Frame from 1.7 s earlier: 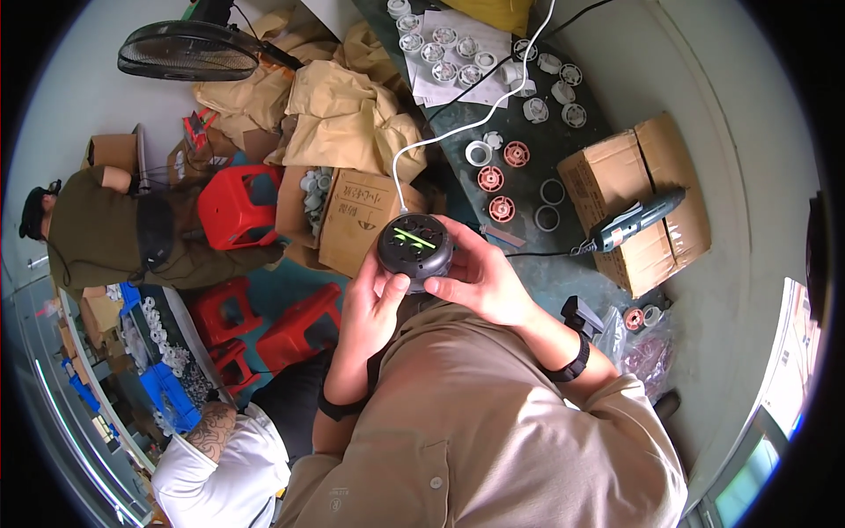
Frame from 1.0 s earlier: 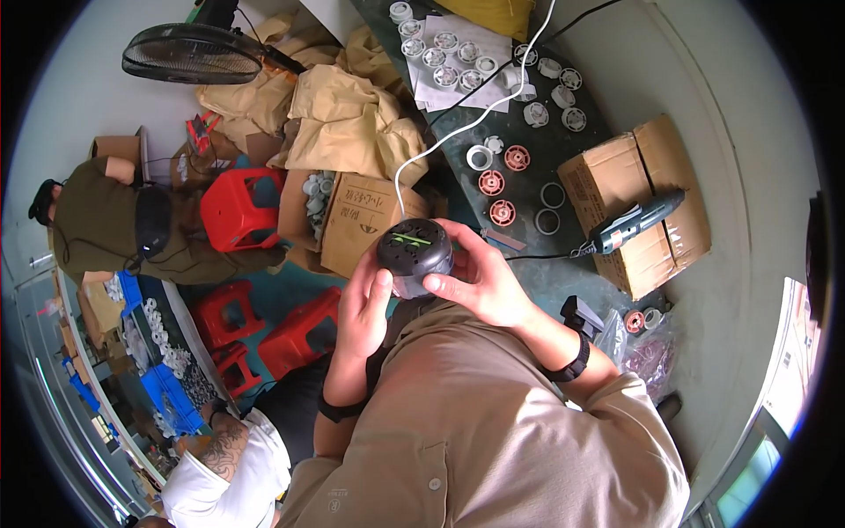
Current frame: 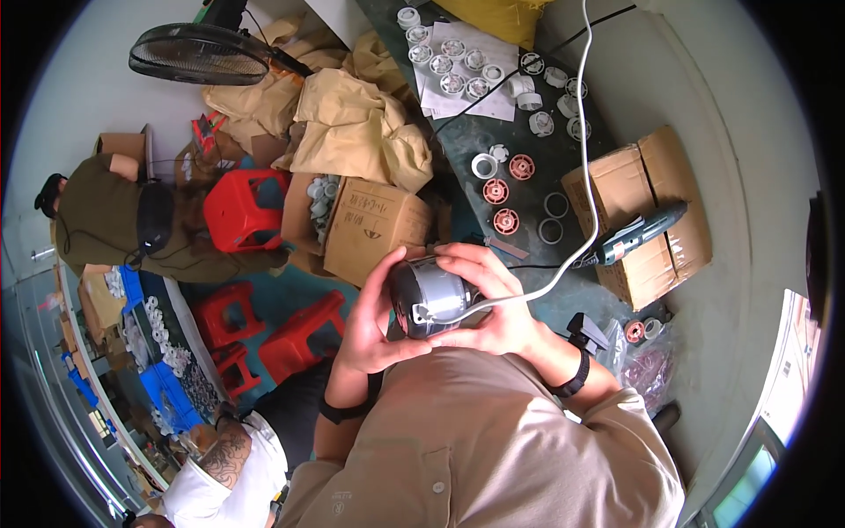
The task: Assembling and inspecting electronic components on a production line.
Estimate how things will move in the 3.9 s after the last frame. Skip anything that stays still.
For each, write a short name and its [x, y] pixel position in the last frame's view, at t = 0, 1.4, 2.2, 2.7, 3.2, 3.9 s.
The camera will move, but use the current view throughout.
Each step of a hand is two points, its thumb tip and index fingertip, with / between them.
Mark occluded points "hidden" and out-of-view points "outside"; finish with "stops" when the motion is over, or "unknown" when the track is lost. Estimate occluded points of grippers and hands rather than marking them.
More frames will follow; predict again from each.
round black device with green markings and white cable: [429, 296] [440, 246] [485, 231] [483, 245] [468, 251] [448, 260]
left hand: [429, 353]/[403, 249] [408, 264]/[418, 231] [442, 270]/[454, 277] [446, 288]/[429, 231] [437, 279]/[421, 227] [444, 307]/[410, 218]
right hand: [436, 346]/[442, 264] [463, 274]/[454, 201] [539, 199]/[458, 194] [544, 208]/[464, 193] [504, 242]/[471, 207] [498, 235]/[430, 245]

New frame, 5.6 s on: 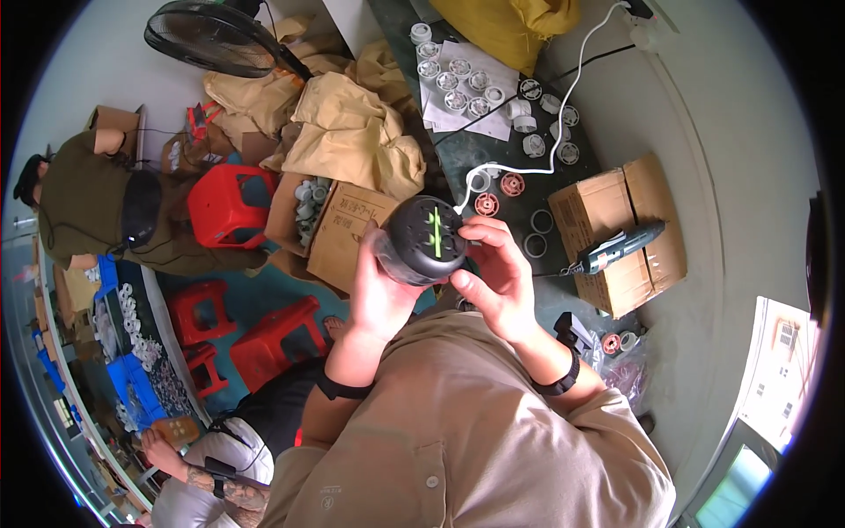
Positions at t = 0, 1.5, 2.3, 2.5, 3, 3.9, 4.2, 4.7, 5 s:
round black device with green markings and white cable: [421, 242] [433, 262] [434, 268] [435, 279] [433, 300] [432, 301] [435, 299] [440, 293] [440, 290]
left hand: [367, 224]/[423, 211] [429, 301]/[415, 213] [435, 308]/[409, 226] [434, 321]/[412, 245] [429, 341]/[415, 284] [430, 347]/[412, 266] [435, 339]/[420, 268] [442, 331]/[427, 261] [441, 329]/[429, 261]
right hand: [452, 285]/[463, 231] [458, 311]/[472, 228] [443, 312]/[460, 259] [444, 313]/[463, 284] [442, 322]/[470, 302] [445, 348]/[448, 262] [450, 340]/[452, 261] [457, 334]/[458, 255] [457, 331]/[456, 253]

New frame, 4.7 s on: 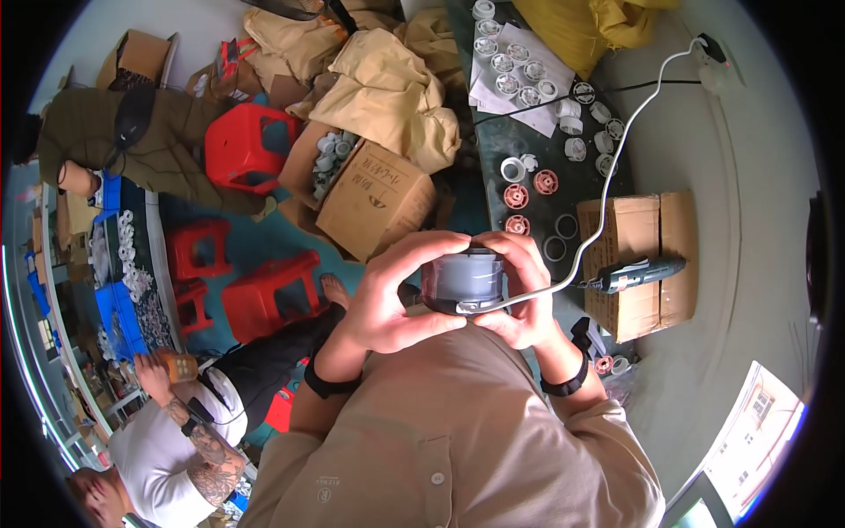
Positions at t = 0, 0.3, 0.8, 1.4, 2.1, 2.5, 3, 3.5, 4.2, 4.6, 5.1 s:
round black device with green markings and white cable: [463, 281] [463, 278] [456, 256] [461, 246] [459, 245] [456, 243] [459, 242] [462, 240] [464, 241] [468, 241] [475, 236]
left hand: [457, 321]/[458, 244] [455, 319]/[460, 245] [431, 292]/[428, 208] [447, 248]/[440, 207] [435, 233]/[436, 210] [431, 228]/[438, 213] [427, 223]/[440, 214] [427, 251]/[434, 201] [402, 209]/[466, 216] [407, 228]/[456, 255] [475, 275]/[451, 189]
right hand: [471, 328]/[490, 244] [471, 324]/[487, 242] [457, 315]/[475, 222] [479, 265]/[480, 205] [476, 272]/[480, 206] [473, 274]/[481, 206] [482, 267]/[482, 209] [479, 284]/[488, 206] [486, 297]/[482, 193] [504, 267]/[486, 191] [519, 252]/[495, 180]

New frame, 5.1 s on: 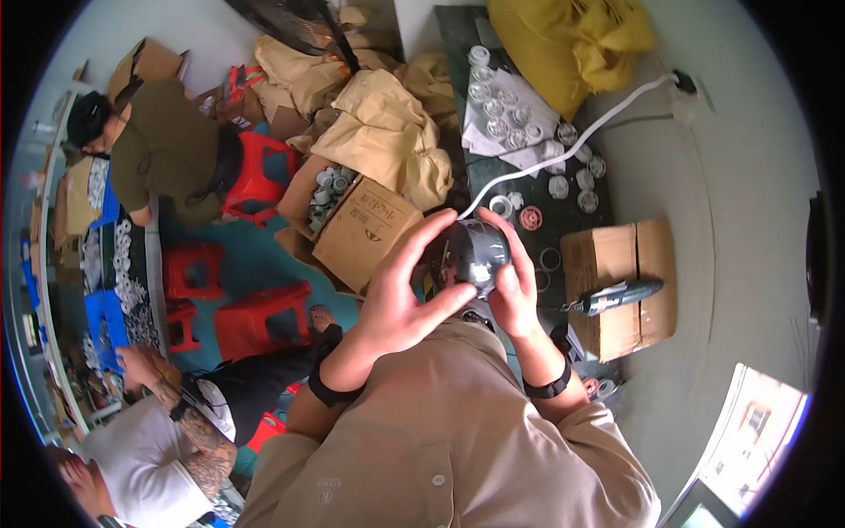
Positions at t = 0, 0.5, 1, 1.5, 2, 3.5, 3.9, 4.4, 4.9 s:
round black device with green markings and white cable: [469, 259] [454, 260] [439, 268] [471, 253] [482, 241] [478, 239] [477, 256] [477, 288] [426, 241]
left hand: [468, 291]/[450, 219] [463, 310]/[452, 237] [447, 316]/[437, 251] [476, 292]/[476, 213] [484, 285]/[484, 199] [483, 264]/[486, 195] [475, 286]/[490, 213] [472, 316]/[470, 277] [413, 258]/[415, 206]
right hand: [506, 270]/[486, 213] [534, 223]/[470, 208] [528, 228]/[463, 214] [539, 211]/[482, 204] [542, 199]/[486, 194] [535, 196]/[481, 206] [529, 207]/[485, 201] [539, 286]/[530, 221] [566, 339]/[579, 313]

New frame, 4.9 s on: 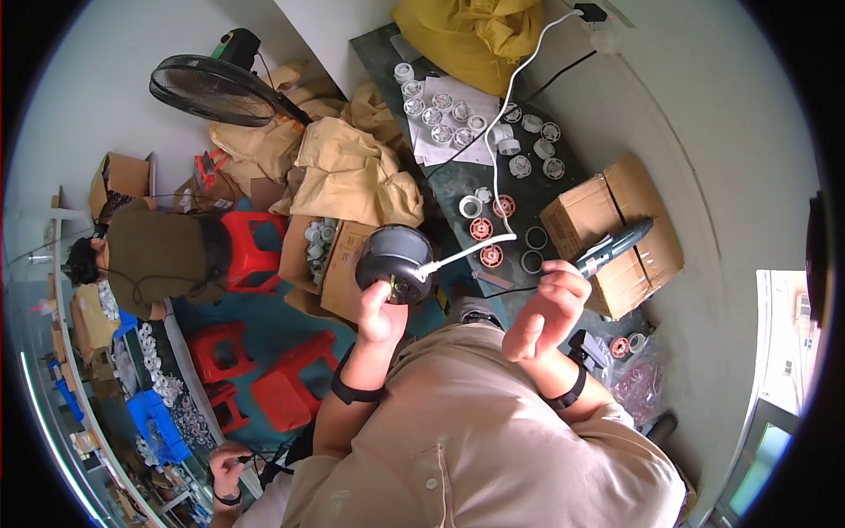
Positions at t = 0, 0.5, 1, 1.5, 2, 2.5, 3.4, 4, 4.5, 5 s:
round black device with green markings and white cable: [395, 264] [410, 257] [435, 279] [421, 267] [409, 261] [419, 251] [279, 297] stops
left hand: [381, 285]/[374, 237] [372, 261]/[407, 230] [382, 269]/[432, 248] [358, 363]/[334, 303] [378, 275]/[379, 236] [417, 251]/[426, 230] [304, 310]/[323, 289] [380, 359]/[378, 354] [390, 402]/[391, 400] [344, 288]/[332, 271]
right hand: [539, 315]/[547, 285] [439, 303]/[455, 235] [451, 333]/[424, 237] [459, 306]/[447, 228] [449, 289]/[437, 224] [466, 265]/[447, 214] [421, 276]/[417, 261] [455, 289]/[457, 281] [456, 296]/[459, 294] [456, 299]/[458, 298]

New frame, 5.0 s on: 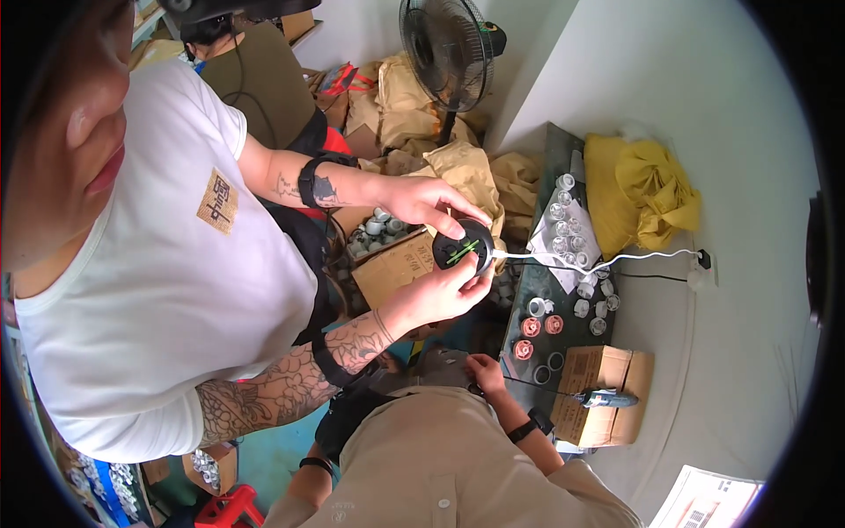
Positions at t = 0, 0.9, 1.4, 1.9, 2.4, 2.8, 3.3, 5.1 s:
left hand: [474, 283]/[479, 265] [468, 294]/[476, 270] [475, 276]/[492, 260] [479, 280]/[494, 263] [459, 261]/[490, 266] [466, 278]/[487, 260] [458, 280]/[469, 262] [413, 290]/[432, 276]
right hand: [469, 359]/[467, 359] [472, 359]/[472, 360] [491, 316]/[490, 302] [496, 293]/[493, 268] [486, 281]/[487, 257] [483, 278]/[491, 255] [469, 263]/[481, 251] [452, 276]/[465, 259]

